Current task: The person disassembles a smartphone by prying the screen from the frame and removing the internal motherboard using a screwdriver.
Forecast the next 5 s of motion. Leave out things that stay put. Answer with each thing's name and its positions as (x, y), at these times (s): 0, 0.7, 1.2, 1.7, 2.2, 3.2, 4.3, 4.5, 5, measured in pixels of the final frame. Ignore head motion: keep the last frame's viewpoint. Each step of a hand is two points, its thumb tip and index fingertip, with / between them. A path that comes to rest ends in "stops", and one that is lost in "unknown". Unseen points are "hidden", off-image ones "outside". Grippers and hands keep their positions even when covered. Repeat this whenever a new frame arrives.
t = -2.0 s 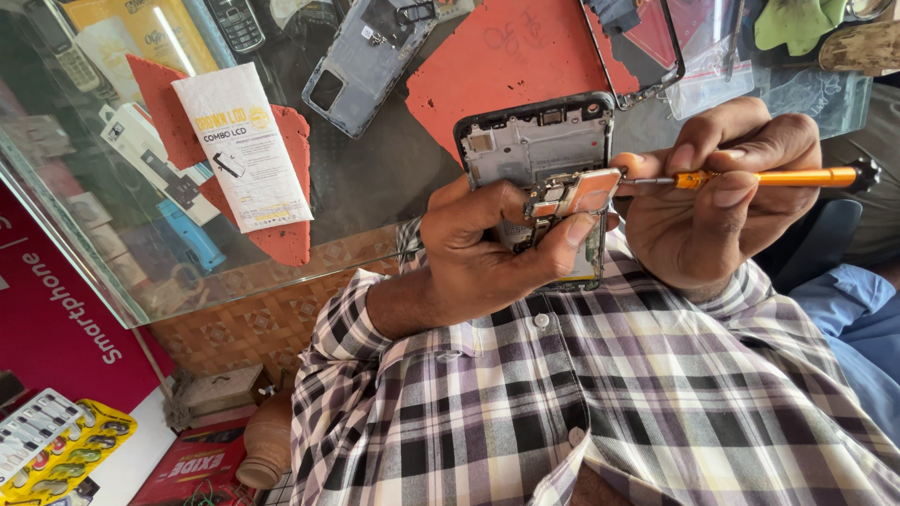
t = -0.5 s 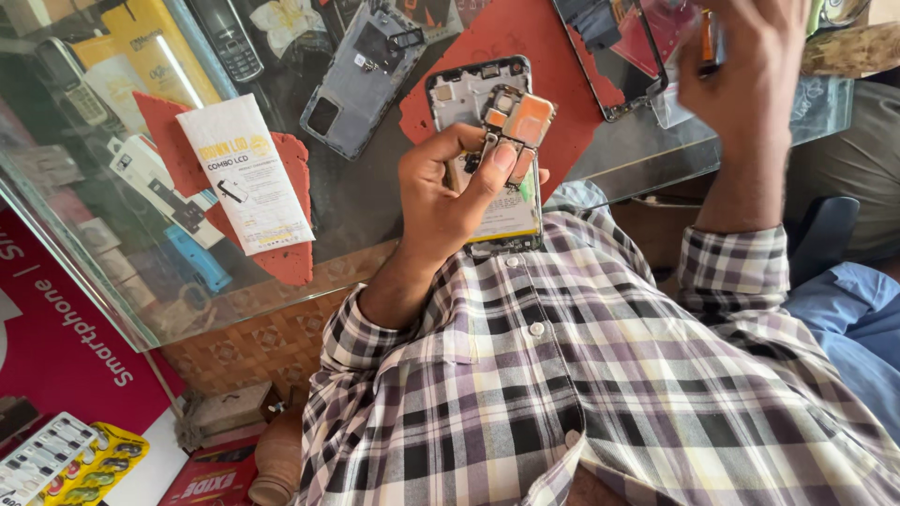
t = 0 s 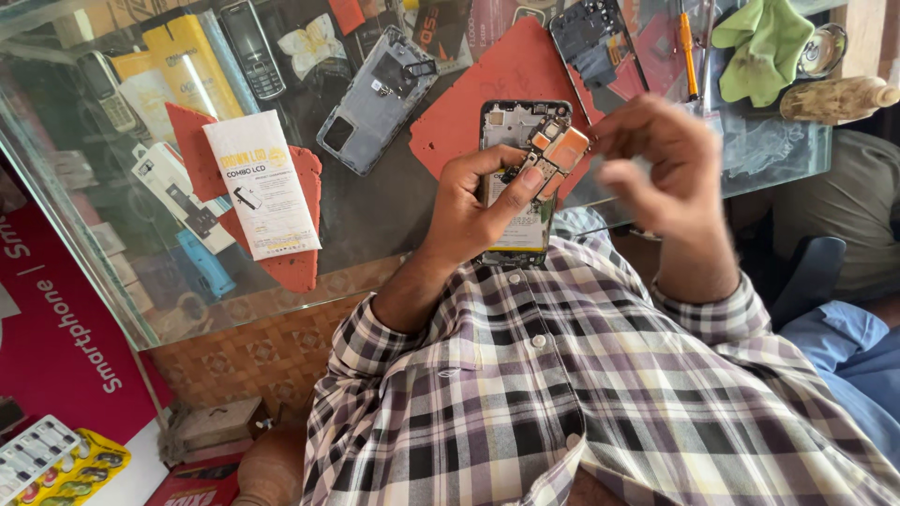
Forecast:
opened smartphone chassis with battery: (517, 183) (529, 178) (534, 188) (538, 192) (539, 194) (539, 192) (523, 185) stops
phone motherboard with copper shields: (553, 155) (559, 120) (558, 136) (551, 133) (546, 133) (550, 135) (561, 215) (562, 217) (572, 211)
left hand: (536, 177)/(542, 177) (501, 160)/(498, 99) (512, 168)/(497, 96) (526, 210)/(515, 105) (521, 203)/(520, 102) (531, 200)/(513, 106) (513, 214)/(469, 128) (512, 215)/(468, 131) (522, 203)/(482, 116)
right hand: (616, 160)/(610, 139) (534, 151)/(540, 160) (586, 140)/(594, 121) (586, 135)/(599, 123) (582, 134)/(590, 120) (587, 140)/(595, 123) (579, 196)/(609, 207) (584, 192)/(610, 209) (616, 180)/(627, 185)

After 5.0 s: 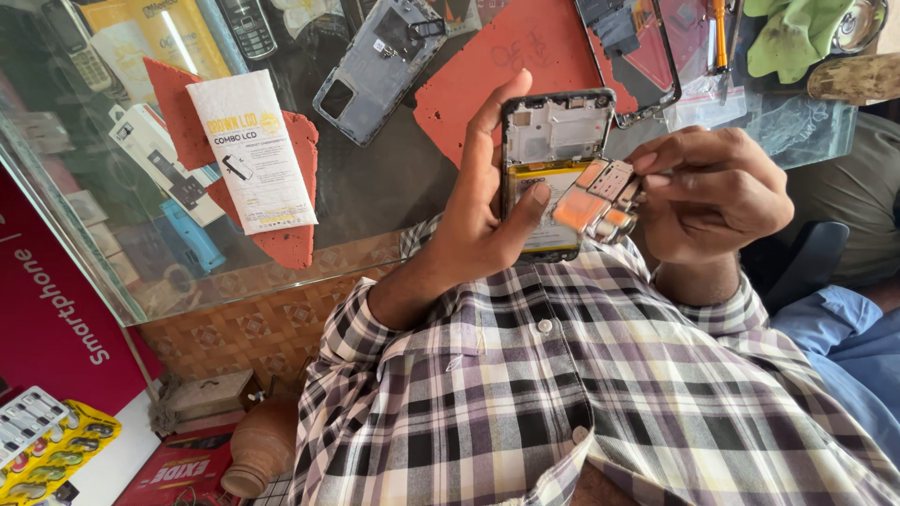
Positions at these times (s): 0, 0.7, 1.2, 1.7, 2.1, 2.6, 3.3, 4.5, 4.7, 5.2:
opened smartphone chassis with battery: (551, 171) (555, 174) (564, 180) (565, 184) (576, 172) (583, 167) (586, 180) (575, 179) (575, 179) (561, 177)
phone motherboard with copper shields: (598, 200) (625, 201) (577, 127) (575, 133) (580, 141) (589, 142) (591, 148) (578, 150) (577, 150) (560, 135)
left hand: (546, 189)/(509, 92) (551, 189)/(501, 78) (560, 189)/(527, 88) (560, 189)/(535, 91) (564, 176)/(552, 96) (561, 173)/(565, 111) (564, 172)/(568, 115) (557, 174)/(558, 122) (556, 178)/(559, 126) (535, 156)/(534, 103)
right hand: (648, 169)/(661, 175) (656, 167)/(660, 158) (628, 114)/(639, 100) (622, 120)/(627, 105) (598, 138)/(632, 110) (598, 140)/(643, 114) (601, 137)/(647, 102) (612, 138)/(654, 108) (612, 134)/(654, 106) (618, 136)/(626, 124)

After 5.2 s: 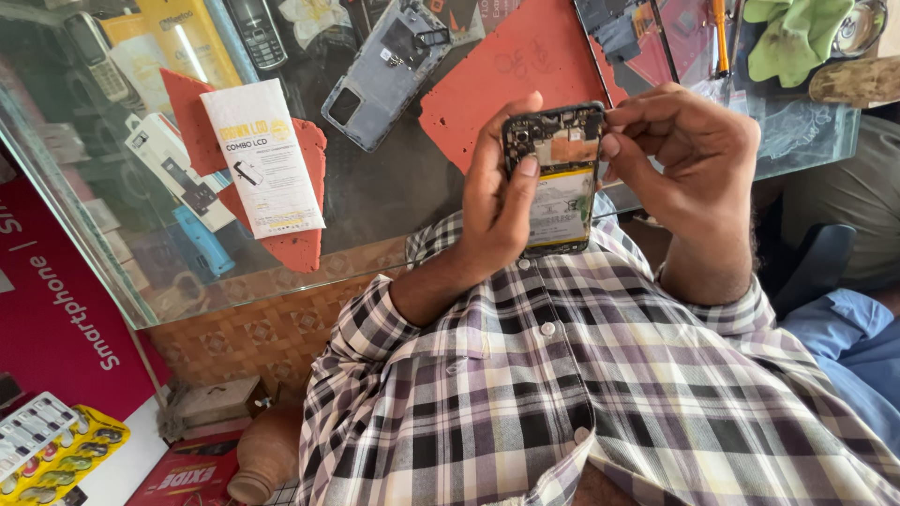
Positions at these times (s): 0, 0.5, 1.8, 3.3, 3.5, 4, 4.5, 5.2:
opened smartphone chassis with battery: (554, 180) (550, 179) (550, 178) (559, 178) (559, 180) (559, 180) (563, 177) (541, 125)
phone motherboard with copper shields: (553, 139) (548, 133) (554, 130) (562, 138) (564, 140) (562, 140) (565, 145) (542, 84)
left hand: (528, 160)/(527, 108) (564, 161)/(536, 103) (547, 179)/(531, 108) (561, 172)/(541, 101) (563, 175)/(543, 103) (562, 176)/(543, 104) (562, 178)/(541, 110) (545, 115)/(528, 49)
right hand: (608, 138)/(616, 127) (592, 133)/(596, 94) (600, 139)/(613, 110) (598, 129)/(610, 119) (599, 132)/(608, 122) (597, 133)/(605, 121) (594, 138)/(611, 123) (561, 72)/(598, 51)

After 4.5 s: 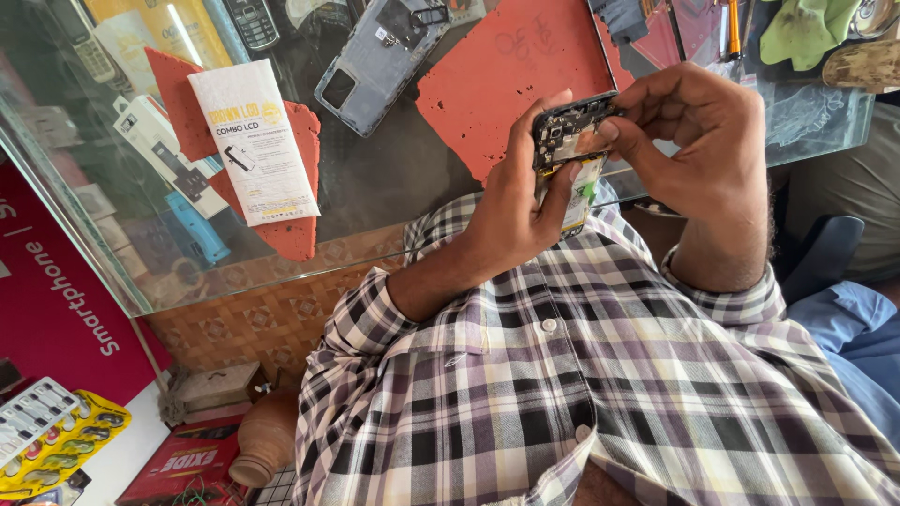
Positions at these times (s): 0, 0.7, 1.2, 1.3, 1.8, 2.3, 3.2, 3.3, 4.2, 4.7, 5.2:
opened smartphone chassis with battery: (574, 166) (551, 110) (546, 117) (543, 115) (546, 111) (545, 106) (540, 99) stops
phone motherboard with copper shields: (577, 132) (554, 67) (544, 64) (541, 63) (544, 61) (544, 55) (537, 47) (541, 47) (542, 50) (543, 50) (538, 44)
left hand: (572, 166)/(553, 94) (556, 100)/(541, 29) (549, 90)/(541, 26) (541, 74)/(546, 29) (544, 76)/(551, 45) (539, 66)/(546, 46) (530, 60)/(539, 21) (520, 60)/(539, 19) (514, 85)/(528, 14) (536, 81)/(536, 19) (531, 73)/(529, 15)
right hand: (607, 125)/(626, 110) (575, 55)/(614, 32) (557, 50)/(596, 39) (557, 49)/(585, 46) (581, 33)/(589, 52) (570, 81)/(567, 50) (556, 80)/(558, 44) (541, 88)/(557, 40) (533, 85)/(560, 42) (567, 65)/(562, 34) (583, 58)/(562, 26)

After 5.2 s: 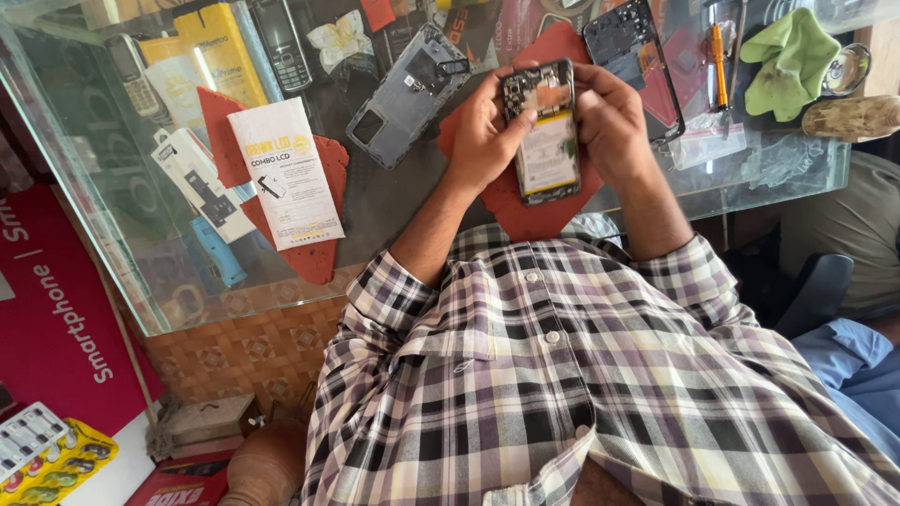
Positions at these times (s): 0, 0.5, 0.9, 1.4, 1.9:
opened smartphone chassis with battery: (541, 132) (537, 131) (542, 130) (526, 111) (536, 141)
phone motherboard with copper shields: (537, 90) (531, 93) (539, 90) (502, 71) hidden
left hand: (531, 113)/(530, 66) (527, 108)/(531, 89) (535, 110)/(537, 97) (496, 90)/(504, 68) (510, 118)/(513, 82)
right hand: (576, 102)/(558, 76) (569, 115)/(566, 114) (571, 105)/(578, 117) (567, 107)/(563, 106) (544, 125)/(532, 148)

